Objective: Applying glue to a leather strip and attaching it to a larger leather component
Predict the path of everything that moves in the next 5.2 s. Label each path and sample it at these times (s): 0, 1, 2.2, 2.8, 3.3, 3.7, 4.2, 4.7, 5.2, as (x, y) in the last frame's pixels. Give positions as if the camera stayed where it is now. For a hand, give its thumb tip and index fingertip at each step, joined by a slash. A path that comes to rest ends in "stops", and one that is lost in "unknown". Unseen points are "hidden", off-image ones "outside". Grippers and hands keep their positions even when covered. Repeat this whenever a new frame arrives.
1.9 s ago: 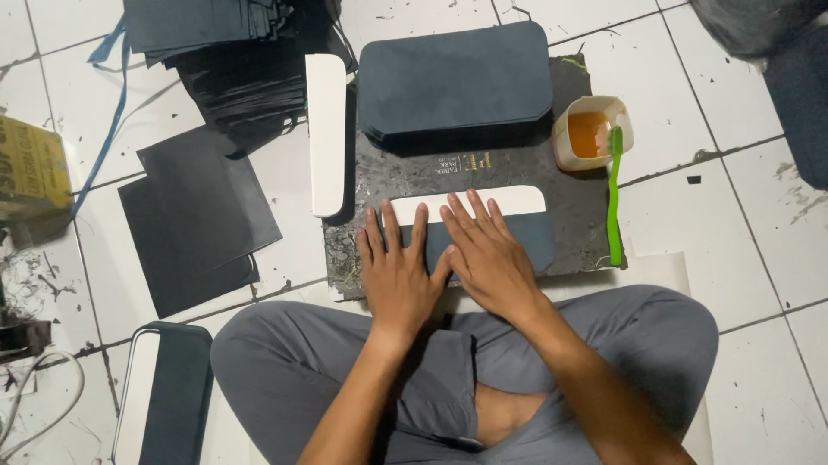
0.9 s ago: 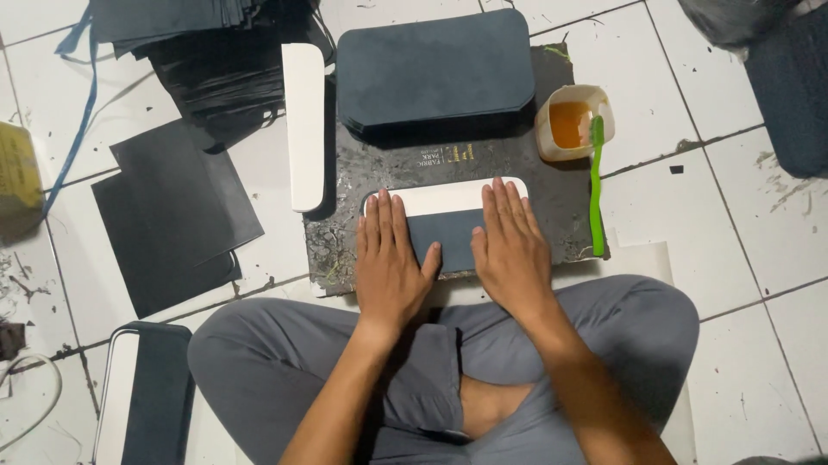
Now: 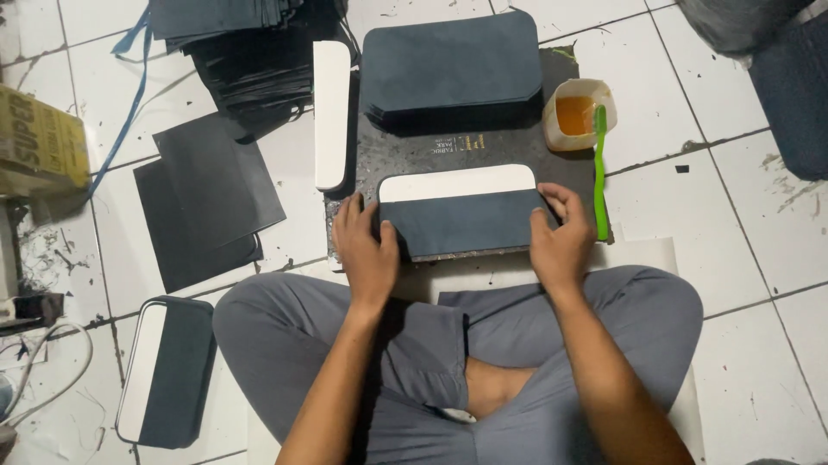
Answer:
left hand: (386, 225)/(376, 205) (374, 201)/(377, 195) (365, 198)/(380, 190) (379, 202)/(382, 192) (376, 202)/(381, 191) (372, 203)/(378, 192) (382, 203)/(381, 194) (367, 212)/(381, 194) (367, 203)/(376, 198)
right hand: (538, 217)/(543, 189) (545, 196)/(556, 178) (557, 190)/(555, 178) (546, 198)/(552, 177) (548, 203)/(551, 168) (545, 204)/(549, 166) (554, 194)/(548, 178) (551, 203)/(549, 174) (547, 189)/(546, 183)

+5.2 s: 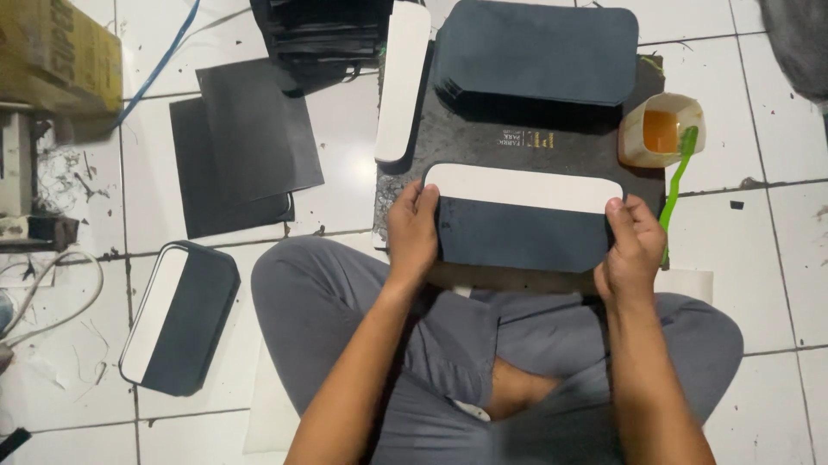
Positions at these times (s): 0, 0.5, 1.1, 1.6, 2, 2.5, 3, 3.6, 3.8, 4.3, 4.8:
dark leather panel with white strip: (521, 217) (371, 229) (196, 319) (184, 320) stops
white rounded strip: (402, 81) (402, 81) (402, 81) (402, 81) (402, 81) (402, 81) (409, 85) (397, 80) (496, 93) (571, 162) (520, 201)
left hand: (432, 187)/(440, 182) (265, 280)/(266, 256) (159, 386)/(160, 385) (152, 388)/(148, 376) (322, 263)/(323, 249) (408, 151)/(404, 136) (412, 162)/(398, 132) (403, 144)/(396, 127) (474, 187)/(470, 175) (529, 231)/(514, 194) (443, 158)/(477, 157)
right hand: (616, 207)/(615, 200) (472, 206)/(459, 178) (249, 260)/(247, 250) (221, 264)/(211, 241) (380, 353)/(357, 314) (504, 303)/(494, 290) (524, 224)/(513, 218) (521, 218)/(510, 213) (534, 220)/(519, 205) (570, 211)/(558, 214) (591, 217)/(572, 210)

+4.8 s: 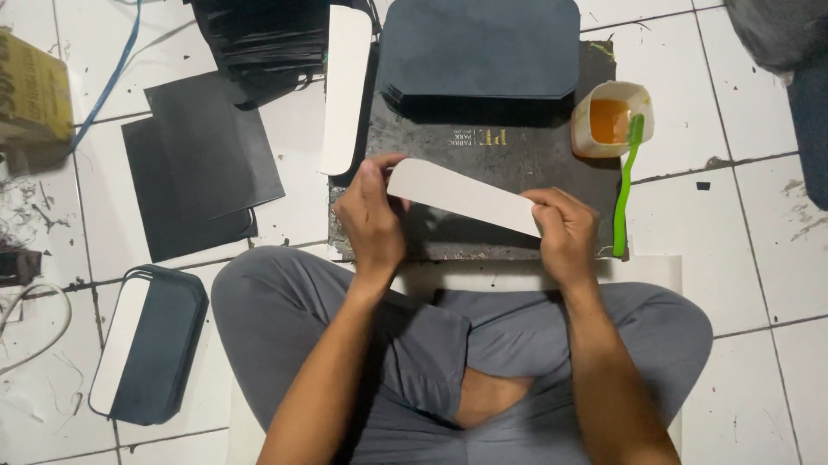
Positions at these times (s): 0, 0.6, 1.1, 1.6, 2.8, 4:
white rounded strip: (466, 198) (474, 185) (485, 175) (492, 174) (469, 189) (478, 181)
green toothbrush: (626, 183) (626, 183) (626, 183) (626, 183) (626, 183) (692, 129)
left hand: (368, 165)/(409, 160) (394, 194)/(404, 173) (400, 191)/(413, 169) (412, 188)/(423, 165) (385, 193)/(387, 177) (404, 186)/(406, 163)
right hand: (536, 208)/(517, 203) (540, 186)/(545, 161) (550, 182)/(565, 154) (554, 195)/(565, 161) (554, 191)/(551, 169) (692, 159)/(703, 132)

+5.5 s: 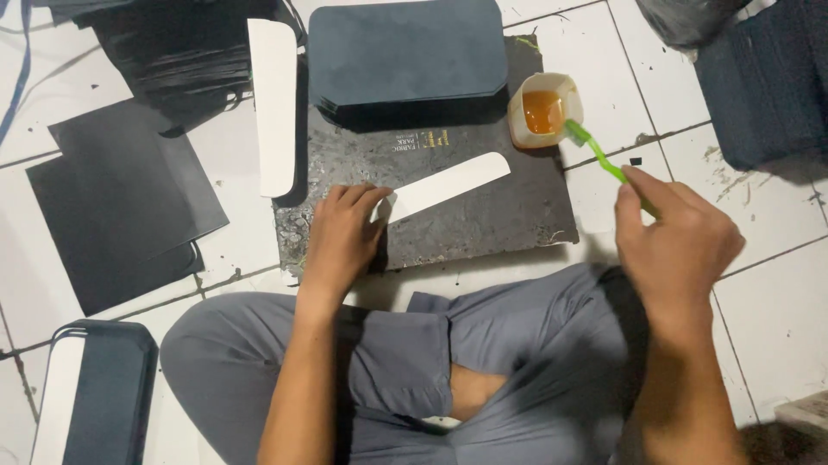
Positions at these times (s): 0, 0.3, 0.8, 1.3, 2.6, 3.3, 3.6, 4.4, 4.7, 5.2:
green toothbrush: (611, 168) (560, 190) (522, 206) (599, 134) (597, 174) (526, 194) (531, 197) (480, 209) (529, 198) (525, 199)
right hand: (640, 186)/(635, 167) (574, 210)/(577, 188) (537, 225)/(531, 209) (621, 154)/(619, 137) (621, 194)/(616, 174) (544, 211)/(540, 199) (549, 216)/(544, 204) (497, 232)/(492, 220) (542, 222)/(540, 209) (537, 220)/(535, 209)

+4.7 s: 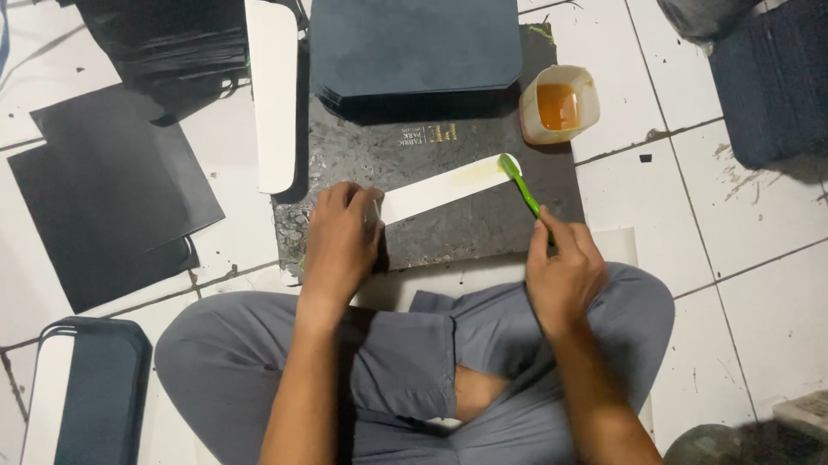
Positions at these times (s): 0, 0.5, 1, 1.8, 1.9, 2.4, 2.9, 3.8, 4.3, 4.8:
green toothbrush: (530, 203) (526, 203) (538, 204) (536, 207) (511, 210) (522, 214) (508, 205) (537, 207) (487, 218) (445, 226)
right hand: (542, 227)/(540, 214) (537, 225)/(535, 214) (549, 226)/(546, 215) (550, 230)/(546, 221) (525, 232)/(522, 222) (536, 237)/(533, 226) (519, 225)/(515, 216) (547, 231)/(544, 222) (502, 241)/(498, 232) (465, 249)/(456, 238)

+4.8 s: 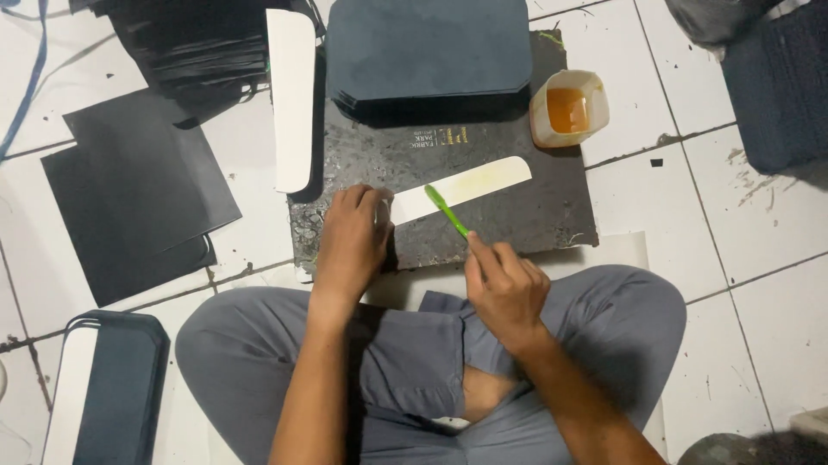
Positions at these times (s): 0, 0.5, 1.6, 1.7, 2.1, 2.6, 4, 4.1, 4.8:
green toothbrush: (458, 225) (459, 224) (641, 119) (653, 128) (616, 169) (703, 156) (428, 234) (423, 237) (434, 231)
left hand: (389, 229)/(389, 197) (389, 228)/(389, 200) (401, 215)/(391, 199) (400, 214)/(390, 199) (400, 216)/(389, 199) (397, 215)/(387, 197) (338, 190)/(355, 159) (333, 190)/(345, 157) (330, 188)/(338, 160)
right hand: (478, 247)/(469, 237) (481, 244)/(474, 234) (675, 124)/(675, 117) (689, 143)/(689, 129) (645, 194)/(644, 179) (712, 198)/(731, 174) (444, 262)/(438, 246) (440, 264)/(436, 247) (452, 253)/(446, 238)

